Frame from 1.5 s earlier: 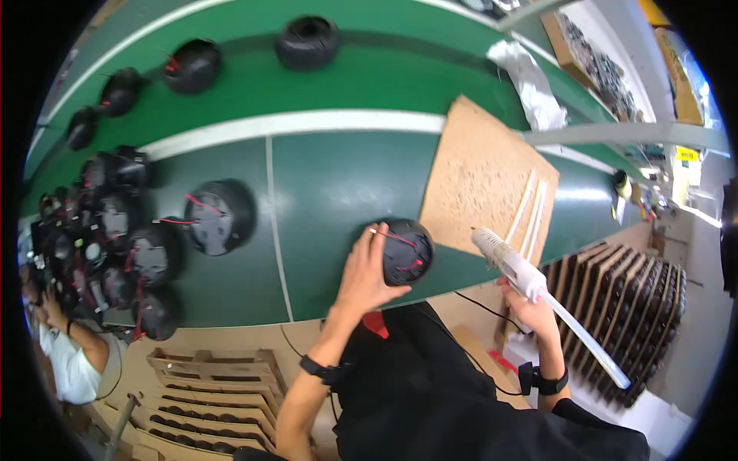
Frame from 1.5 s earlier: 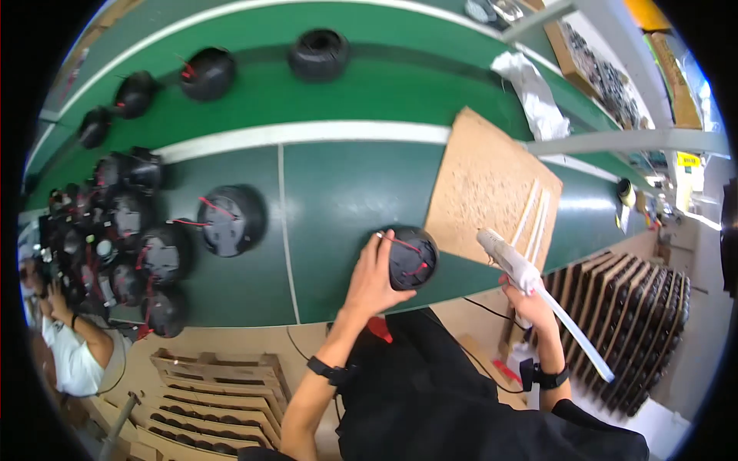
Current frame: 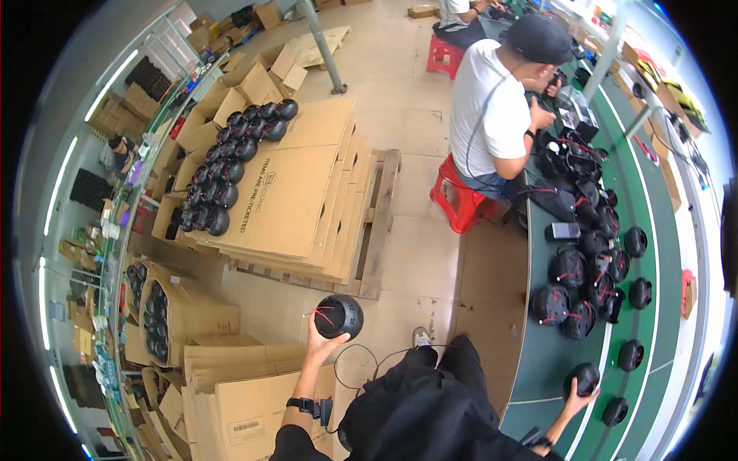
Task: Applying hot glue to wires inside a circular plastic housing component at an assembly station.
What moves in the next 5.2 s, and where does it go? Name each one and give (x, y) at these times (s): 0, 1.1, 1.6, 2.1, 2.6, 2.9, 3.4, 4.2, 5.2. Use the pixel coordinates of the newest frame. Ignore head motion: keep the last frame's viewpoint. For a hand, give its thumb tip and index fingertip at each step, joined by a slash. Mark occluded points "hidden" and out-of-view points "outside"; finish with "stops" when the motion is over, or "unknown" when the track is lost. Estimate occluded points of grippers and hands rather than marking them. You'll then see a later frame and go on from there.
round black housing with red wires: (338, 317) (241, 193) (241, 193) (241, 193) hidden hidden hidden hidden hidden
round black housing with red wires: (582, 379) (292, 169) (266, 191) (266, 191) hidden hidden hidden hidden hidden
left hand: (346, 336)/(317, 310) (294, 207)/(268, 206) (298, 217)/(272, 217) (303, 213)/(287, 205) (445, 283)/(454, 279) (500, 399)/(509, 402) (500, 440)/(502, 441) (535, 451)/(535, 454) (590, 443)/(608, 437)
right hand: (575, 379)/(599, 385) (289, 167)/(279, 145) (276, 181)/(280, 168) (371, 220)/(370, 217) (380, 301)/(387, 292) (463, 399)/(480, 395) (526, 453)/(524, 449) outside outside

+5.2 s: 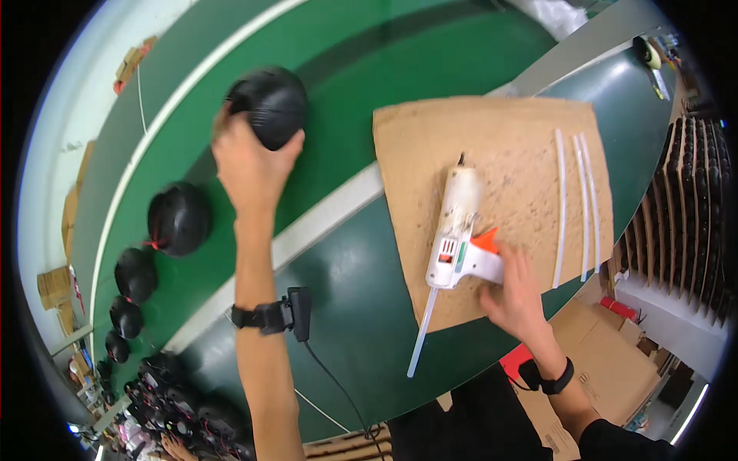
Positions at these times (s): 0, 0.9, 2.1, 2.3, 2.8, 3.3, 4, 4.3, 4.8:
white hot glue gun: (455, 230) (467, 347) (408, 409) (400, 400) (397, 409) (377, 413) (384, 414) (387, 413) (508, 362)
round black housing with red wires: (268, 107) (376, 316) stops
left hand: (295, 136)/(247, 113) (360, 430)/(343, 428) (324, 362)/(317, 353) (324, 373)/(319, 361) (315, 362)/(305, 343) (298, 354)/(296, 375) (303, 380)/(291, 389) (300, 394)/(280, 347) (344, 347)/(320, 298)
right hand: (492, 287)/(497, 242) (494, 394)/(491, 367) (441, 434)/(445, 417) (435, 437)/(440, 415) (434, 433)/(434, 414) (422, 438)/(419, 419) (431, 440)/(429, 423) (435, 438)/(431, 420) (523, 402)/(511, 369)

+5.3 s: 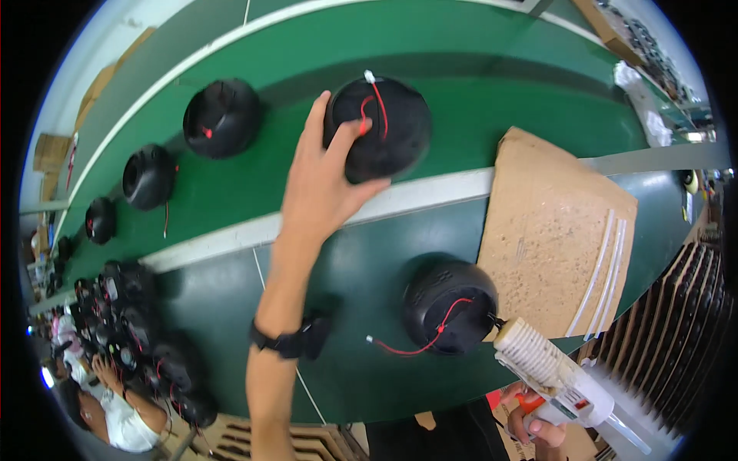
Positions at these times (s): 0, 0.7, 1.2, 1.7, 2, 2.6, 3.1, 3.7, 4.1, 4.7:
white hot glue gun: (556, 375) (438, 436) (416, 426) (408, 430) (415, 429) (448, 433) (415, 446) (426, 447) (447, 436) (582, 409)
round black housing with red wires: (377, 129) (354, 355) (354, 355) (354, 355) (354, 355) (354, 355) (354, 355) (354, 355) (361, 355) (382, 322)
left hand: (378, 182)/(364, 124) (326, 392)/(317, 380) (355, 332)/(343, 334) (338, 344)/(324, 346) (322, 375)/(313, 376) (328, 403)/(337, 394) (320, 365)/(324, 354) (301, 392)/(296, 368) (357, 390)/(326, 326) (359, 360)/(341, 288)
right hand: (531, 423)/(522, 383) (439, 456)/(436, 435) (417, 455)/(420, 422) (412, 454)/(416, 426) (417, 452)/(421, 427) (447, 457)/(447, 436) outside/(425, 443) outside/(431, 442) outside/(454, 430) (552, 455)/(571, 405)

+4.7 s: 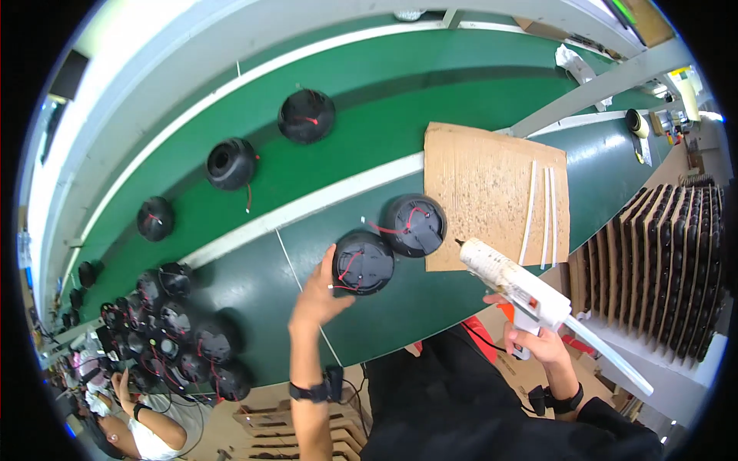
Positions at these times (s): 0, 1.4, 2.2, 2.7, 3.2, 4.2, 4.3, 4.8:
white hot glue gun: (517, 288) (412, 361) (400, 371) (389, 377) (383, 375) (386, 382) (390, 385) (381, 390)
left hand: (353, 301)/(332, 249) (314, 339)/(317, 332) (325, 354)/(304, 326) (337, 336)/(336, 330) (340, 323)/(341, 315) (331, 376)/(333, 365) (335, 367)/(336, 359) (343, 332)/(342, 326)
right hand: (510, 332)/(506, 287) (424, 397)/(417, 371) (417, 395)/(412, 374) (414, 391)/(403, 374) (411, 387)/(399, 372) (419, 392)/(400, 380) (423, 395)/(405, 383) (414, 396)/(396, 384)

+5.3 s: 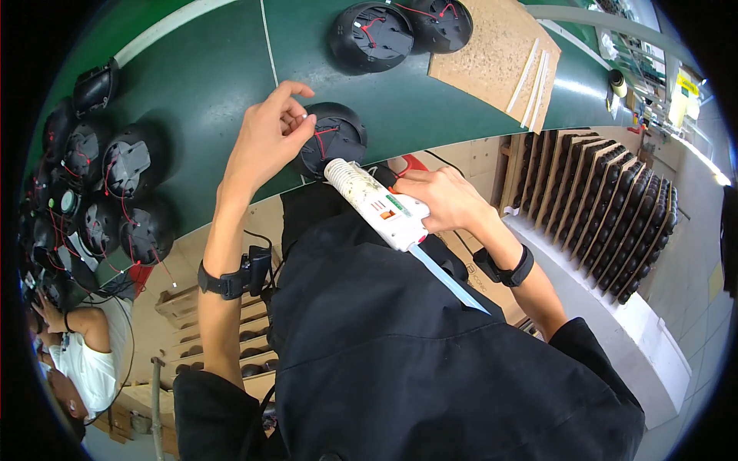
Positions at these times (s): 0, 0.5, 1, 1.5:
white hot glue gun: (376, 205) (382, 203) (405, 183) (429, 172)
round black housing with red wires: (331, 139) (331, 139) (333, 136) (285, 56)
left hand: (310, 119)/(310, 101) (285, 136)/(283, 117) (325, 179)/(309, 101) (284, 101)/(236, 44)
right hand: (416, 216)/(403, 196) (412, 220)/(398, 193) (426, 215)/(413, 183) (437, 206)/(437, 188)

